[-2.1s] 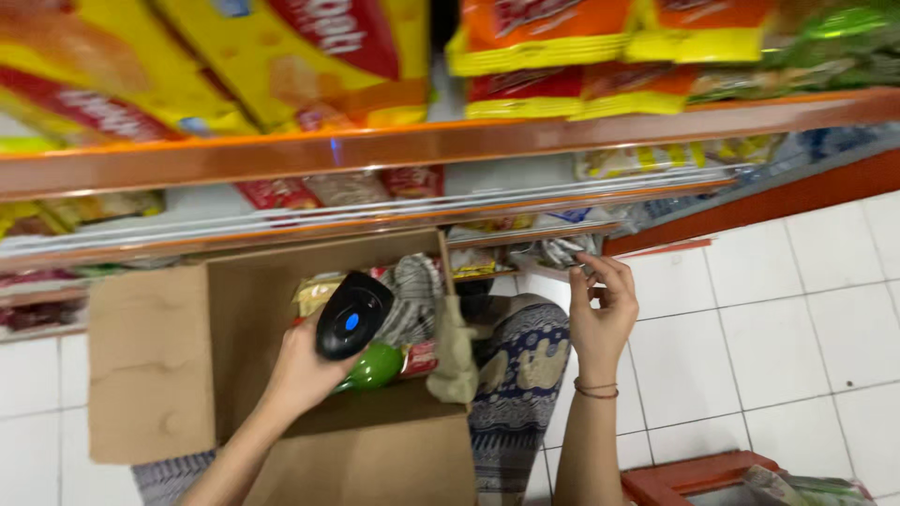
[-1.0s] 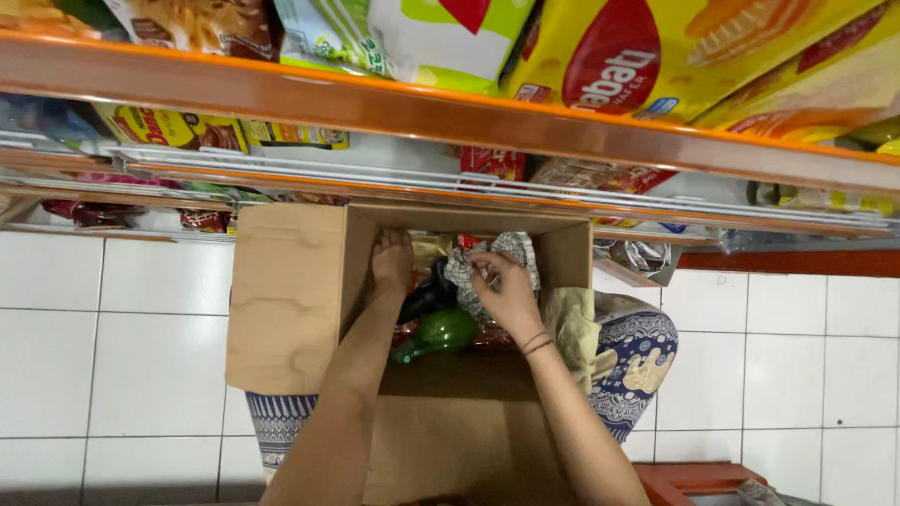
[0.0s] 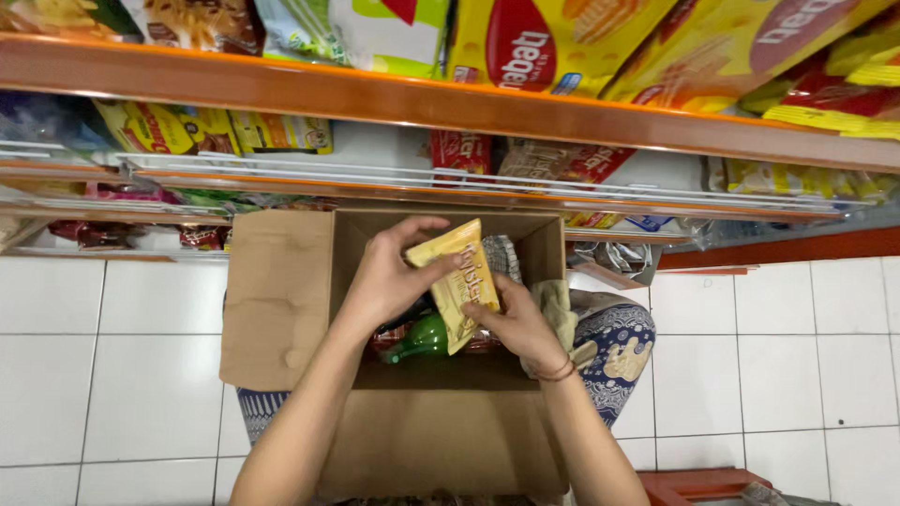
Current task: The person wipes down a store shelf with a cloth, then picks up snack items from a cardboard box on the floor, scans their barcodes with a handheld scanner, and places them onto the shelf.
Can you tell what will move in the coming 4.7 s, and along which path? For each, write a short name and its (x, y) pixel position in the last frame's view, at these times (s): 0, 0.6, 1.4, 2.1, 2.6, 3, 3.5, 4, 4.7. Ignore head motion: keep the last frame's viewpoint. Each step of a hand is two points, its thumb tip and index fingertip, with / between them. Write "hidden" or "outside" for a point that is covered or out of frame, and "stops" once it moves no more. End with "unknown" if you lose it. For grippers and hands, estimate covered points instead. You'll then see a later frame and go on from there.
cream Twister snack pack: (458, 281) (618, 211) (578, 165) (590, 167) stops
cream Twister snack pack: hidden (377, 258) (377, 258) (377, 258) (377, 258) (410, 264) (418, 292) (445, 290) (429, 147)
left hand: (460, 264)/(445, 229) (520, 221)/(514, 168) (470, 178)/(453, 134) (401, 278)/(395, 268) (403, 282)/(392, 255) (397, 268)/(397, 265) (392, 286)/(395, 280) (428, 317)/(394, 255) (414, 160)/(403, 147)
right hand: (466, 304)/(462, 283) (604, 222)/(618, 194) (597, 170)/(607, 161) (540, 233)/(560, 212) (461, 285)/(467, 264) (453, 287)/(454, 269) (477, 273)/(475, 263) (463, 310)/(462, 285) (476, 209)/(493, 166)

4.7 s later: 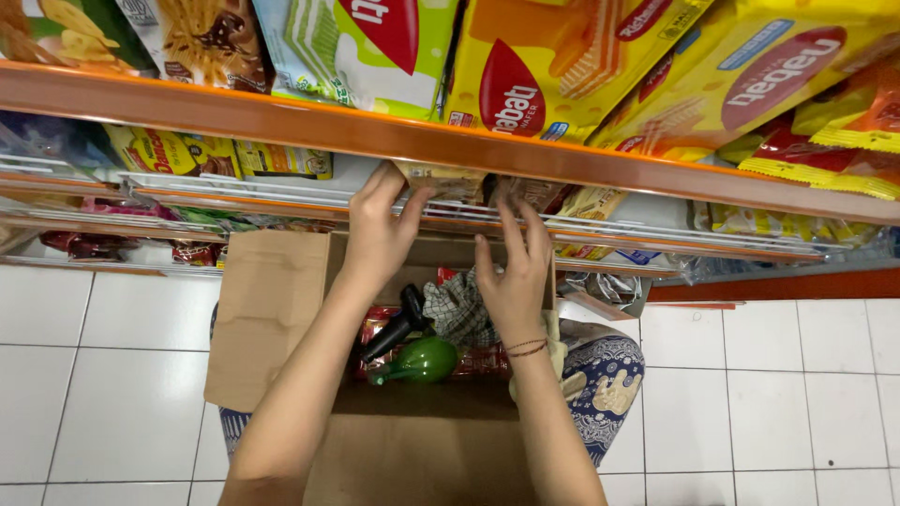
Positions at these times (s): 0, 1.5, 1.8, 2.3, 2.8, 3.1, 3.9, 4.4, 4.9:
cream Twister snack pack: (443, 180) (471, 187) stops
red Twister snack pack: (377, 323) hidden hidden hidden (415, 310) (478, 331) (660, 247) (621, 244) (622, 212)
left hand: (426, 189)/(417, 176) (424, 279)/(425, 267) (393, 312)/(393, 310) (391, 313)/(386, 307) (397, 308)/(401, 304) (470, 324)/(466, 303) (603, 276)/(610, 239) (581, 270)/(574, 244) (588, 215)/(584, 200)
right hand: (483, 238)/(502, 200) (491, 244)/(512, 236) (464, 305)/(471, 295) (453, 316)/(457, 305) (445, 328)/(452, 300) (454, 340)/(458, 319) (612, 268)/(622, 257) (594, 271)/(603, 250) (625, 223)/(632, 211)

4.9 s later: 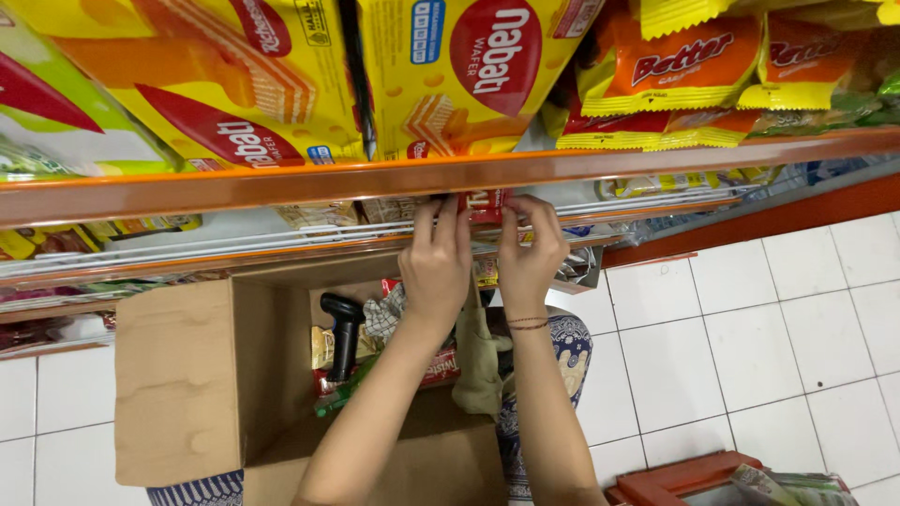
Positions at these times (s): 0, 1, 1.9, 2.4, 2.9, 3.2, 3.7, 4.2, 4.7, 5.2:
black handheld barcode scanner: (343, 326) (343, 326) (343, 326) (343, 326) (343, 326) (343, 326) (343, 326) (343, 326) (338, 309) (351, 310)
checkered cloth: (384, 315) (384, 315) (421, 311) (312, 330) (312, 332) (312, 332) (329, 329) (397, 315) (403, 325) (403, 325)
yellow Tango cheese wafer pack: hidden hidden hidden (393, 316) (406, 320) (395, 348) (463, 362) (482, 360) (463, 351) (432, 365)
left hand: (464, 213)/(455, 198) (455, 256)/(443, 217) (418, 350)/(429, 315) (363, 342)/(359, 320) (399, 332)/(400, 309) (385, 358)/(401, 347) (350, 345)/(343, 317) (395, 338)/(396, 314) (365, 330)/(329, 317) (372, 321)/(364, 319)
right hand: (511, 212)/(512, 199) (479, 229)/(486, 203) (475, 331)/(472, 318) (471, 329)/(465, 316) (464, 333)/(458, 320) (445, 340)/(443, 319) (474, 368)/(468, 344) (496, 375)/(483, 345) (475, 372)/(452, 330) (467, 368)/(417, 330)

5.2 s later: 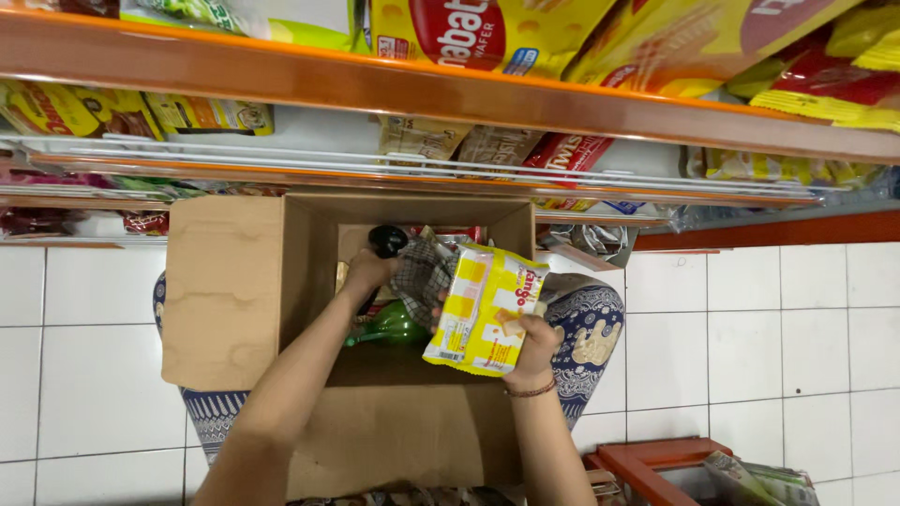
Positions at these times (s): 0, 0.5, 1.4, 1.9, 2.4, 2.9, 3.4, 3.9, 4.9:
black handheld barcode scanner: (384, 246) (387, 350) (456, 475) (434, 295) (445, 267) (434, 276) stops
yellow Tango cheese wafer pack: (485, 311) (494, 315) (551, 341) (581, 341) (540, 308) (573, 308) (675, 283) (780, 208) (780, 175)
left hand: (399, 262)/(389, 259) (422, 377)/(414, 343) (449, 477)/(448, 446) (415, 335)/(405, 285) (419, 298)/(426, 258) (530, 357)/(537, 319) (639, 300)/(636, 264) (726, 225)/(740, 187) (713, 201)/(726, 181)
right hand: (525, 318)/(472, 274) (533, 313)/(506, 287) (601, 379)/(544, 289) (616, 371)/(574, 289) (556, 329)/(584, 279) (577, 324)/(636, 280) (673, 319)/(702, 289) (777, 251)/(793, 236) (767, 195)/(794, 191)

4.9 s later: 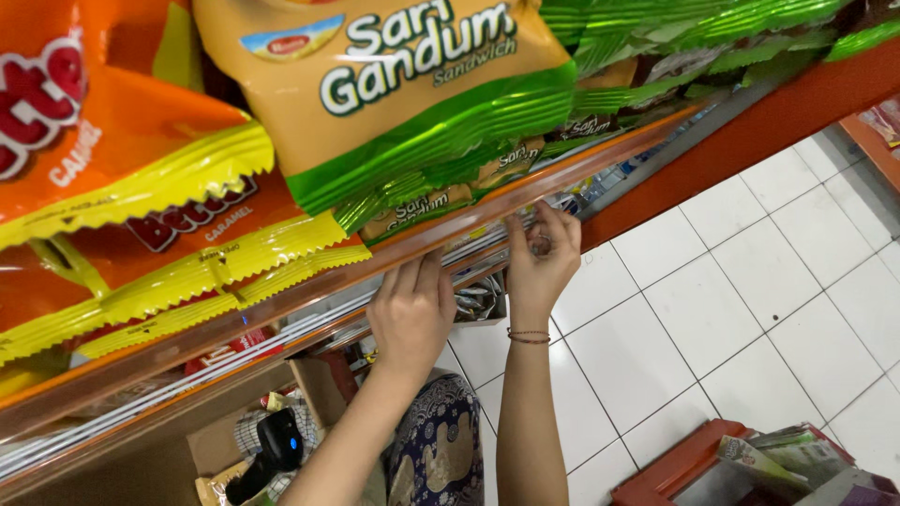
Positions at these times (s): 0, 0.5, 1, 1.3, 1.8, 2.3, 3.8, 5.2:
black handheld barcode scanner: (276, 447) (276, 447) (276, 447) (281, 436) (296, 419) (198, 469) outside outside
yellow Tango cheese wafer pack: (474, 217) (466, 201) stops
cream Twister snack pack: (274, 401) (274, 401) (274, 401) (274, 401) (274, 401) (297, 379) outside (290, 458)
left hand: (438, 271)/(435, 247) (388, 388)/(389, 362) outside (248, 481)/(250, 472) (286, 463)/(269, 421) outside outside outside
right hand: (513, 219)/(534, 203) (492, 281)/(516, 259) (280, 485)/(281, 453) outside/(235, 493) (240, 471)/(237, 451) (319, 384)/(310, 366) outside/(234, 505) (283, 498)/(283, 470)

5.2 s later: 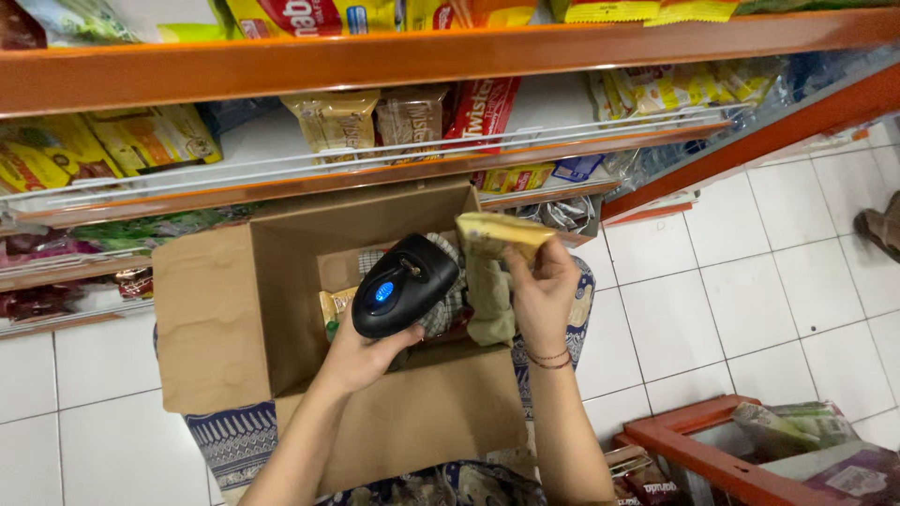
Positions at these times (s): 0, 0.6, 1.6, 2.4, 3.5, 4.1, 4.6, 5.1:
black handheld barcode scanner: (404, 285) (402, 196) (477, 165) (480, 162) (353, 284) (343, 274) (337, 270) (337, 267)
checkered cloth: (439, 288) (439, 288) (439, 288) (439, 288) (402, 272) (410, 264) stops
cream Twister snack pack: (503, 233) (524, 115) (500, 124) (474, 125) (490, 119) stops
cream Twister snack pack: (336, 308) (336, 308) (336, 308) (336, 308) hidden hidden hidden (379, 287)
left hand: (420, 333)/(410, 292) (430, 239)/(425, 218) (484, 193)/(470, 130) (474, 200)/(469, 140) (364, 300)/(346, 270) (361, 288)/(353, 262) stops
right hand: (509, 247)/(513, 229) (527, 120)/(535, 111) (510, 121)/(527, 106) (510, 155)/(506, 111) (405, 266)/(400, 246) (379, 306)/(376, 295) (371, 311)/(369, 301) (406, 292)/(394, 277)

